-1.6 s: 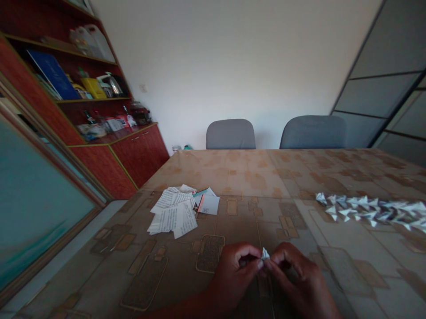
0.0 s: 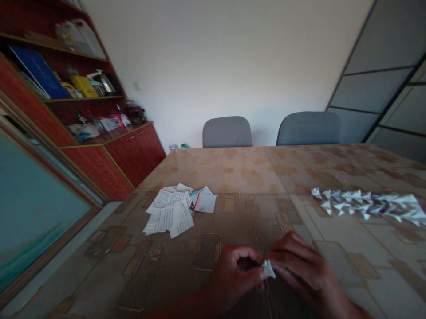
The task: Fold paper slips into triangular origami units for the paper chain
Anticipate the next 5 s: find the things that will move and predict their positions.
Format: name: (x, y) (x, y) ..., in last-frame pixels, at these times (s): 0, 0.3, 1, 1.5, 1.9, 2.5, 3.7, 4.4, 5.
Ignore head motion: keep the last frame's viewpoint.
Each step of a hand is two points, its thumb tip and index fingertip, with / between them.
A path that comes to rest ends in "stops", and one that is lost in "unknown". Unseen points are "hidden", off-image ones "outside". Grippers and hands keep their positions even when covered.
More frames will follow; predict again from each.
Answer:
folded triangular origami unit: (268, 269) (264, 266) (263, 265) (263, 264) (261, 261) (260, 255) (270, 255) (273, 260) (282, 251)
left hand: (273, 272)/(266, 275) (266, 268)/(259, 270) (263, 266)/(261, 270) (265, 265)/(260, 268) (260, 264)/(258, 269) (255, 257)/(255, 260) (250, 252)/(258, 252) stops
right hand: (272, 265)/(261, 261) (272, 266)/(258, 261) (269, 268)/(263, 268) (268, 266)/(266, 271) (265, 267)/(262, 269) (271, 256)/(267, 258) (274, 247)/(272, 250) (270, 254)/(272, 261) (282, 246)/(283, 251)

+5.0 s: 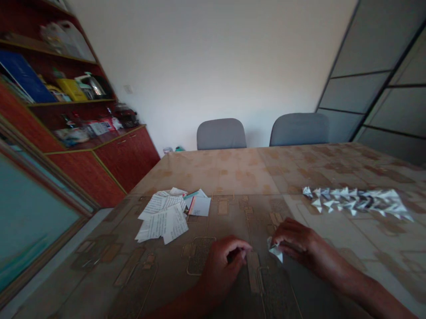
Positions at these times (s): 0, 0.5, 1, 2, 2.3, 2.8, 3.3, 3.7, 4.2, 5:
folded triangular origami unit: (276, 251) (355, 229) (416, 213) (411, 210) (412, 210) hidden hidden hidden hidden hidden
left hand: (243, 253)/(253, 253) (242, 250)/(250, 255) (242, 249)/(247, 253) (242, 249)/(247, 256) (242, 250)/(247, 256) (231, 236)/(240, 237) (176, 238)/(180, 212) (188, 229)/(195, 206) (179, 231)/(185, 211) (147, 211)/(154, 200)

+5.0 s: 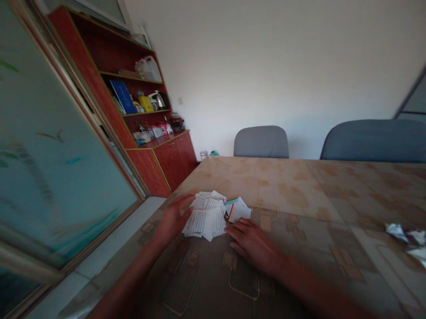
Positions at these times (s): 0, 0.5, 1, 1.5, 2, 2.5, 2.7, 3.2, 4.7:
printed square paper slip: (198, 203) (197, 199) (198, 198) (203, 203) (199, 199) (226, 223) (237, 233) (243, 240) (203, 201)
left hand: (193, 207)/(198, 199) (187, 201)/(186, 206) (188, 203)/(192, 203) (192, 205)/(193, 207) (190, 205)/(193, 204) (197, 203)/(202, 203) (226, 222)/(227, 222) (232, 230)/(227, 240) (198, 203)/(197, 207)
right hand: (231, 244)/(223, 234) (226, 242)/(220, 237) (226, 241)/(220, 237) (214, 211)/(212, 205) (204, 192)/(203, 186) (235, 213)/(237, 221) (247, 224)/(250, 233) (257, 232)/(257, 246) (228, 204)/(229, 198)

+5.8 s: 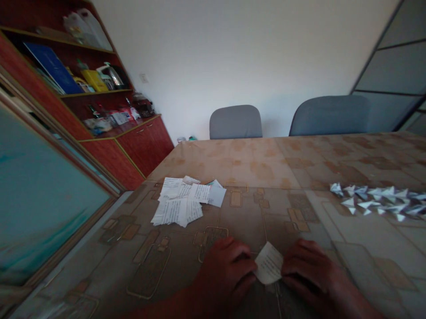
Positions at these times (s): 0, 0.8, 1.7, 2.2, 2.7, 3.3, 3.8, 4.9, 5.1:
printed square paper slip: (268, 264) (269, 256) (271, 255) (270, 255) (271, 256) (272, 260) (273, 262) (278, 260) (277, 260)
left hand: (255, 273)/(258, 270) (280, 318)/(281, 296) (282, 312)/(282, 282) (280, 310)/(285, 285) (279, 312)/(287, 293) outside/(289, 304) outside/(286, 304) (282, 307)/(278, 278) (284, 312)/(278, 278)
right hand: (282, 276)/(284, 283) (282, 260)/(287, 270) (286, 253)/(288, 261) (286, 260)/(291, 264) (287, 261)/(292, 265) (284, 264)/(292, 274) (284, 262)/(293, 272) (298, 258)/(295, 258) (294, 261)/(295, 265)

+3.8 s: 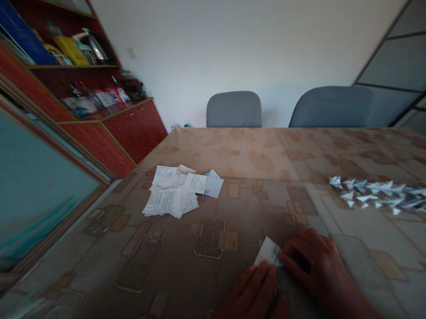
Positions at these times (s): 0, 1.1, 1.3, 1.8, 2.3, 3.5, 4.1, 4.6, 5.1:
printed square paper slip: (269, 253) (275, 251) (275, 252) (271, 252) (269, 254) (271, 249) (277, 250) (281, 238) (280, 238)
left hand: (280, 313)/(280, 293) (279, 298)/(274, 269) (280, 302)/(274, 269) (275, 318)/(269, 269) (251, 305)/(257, 272) (265, 256)/(262, 266) (272, 247)/(267, 256) (265, 254)/(267, 245) (270, 274)/(269, 252)
right hand: (281, 253)/(289, 263) (295, 250)/(292, 250) (291, 253)/(292, 256) (280, 252)/(288, 259) (280, 251)/(288, 259) (283, 259)/(282, 262) (287, 250)/(290, 262) unknown

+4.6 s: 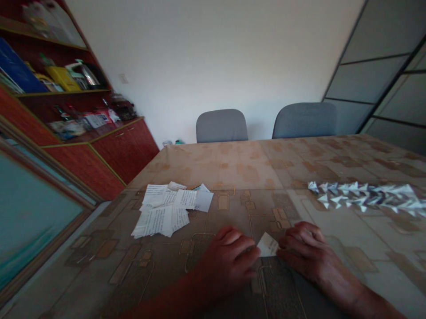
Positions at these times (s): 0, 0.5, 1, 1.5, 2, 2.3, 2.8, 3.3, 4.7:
left hand: (254, 264)/(256, 254) (261, 285)/(259, 262) (258, 279)/(256, 264) (257, 276)/(256, 264) (257, 275)/(258, 265) (264, 279)/(263, 266) (269, 294)/(271, 256) (271, 294)/(279, 259) (267, 305)/(271, 262)

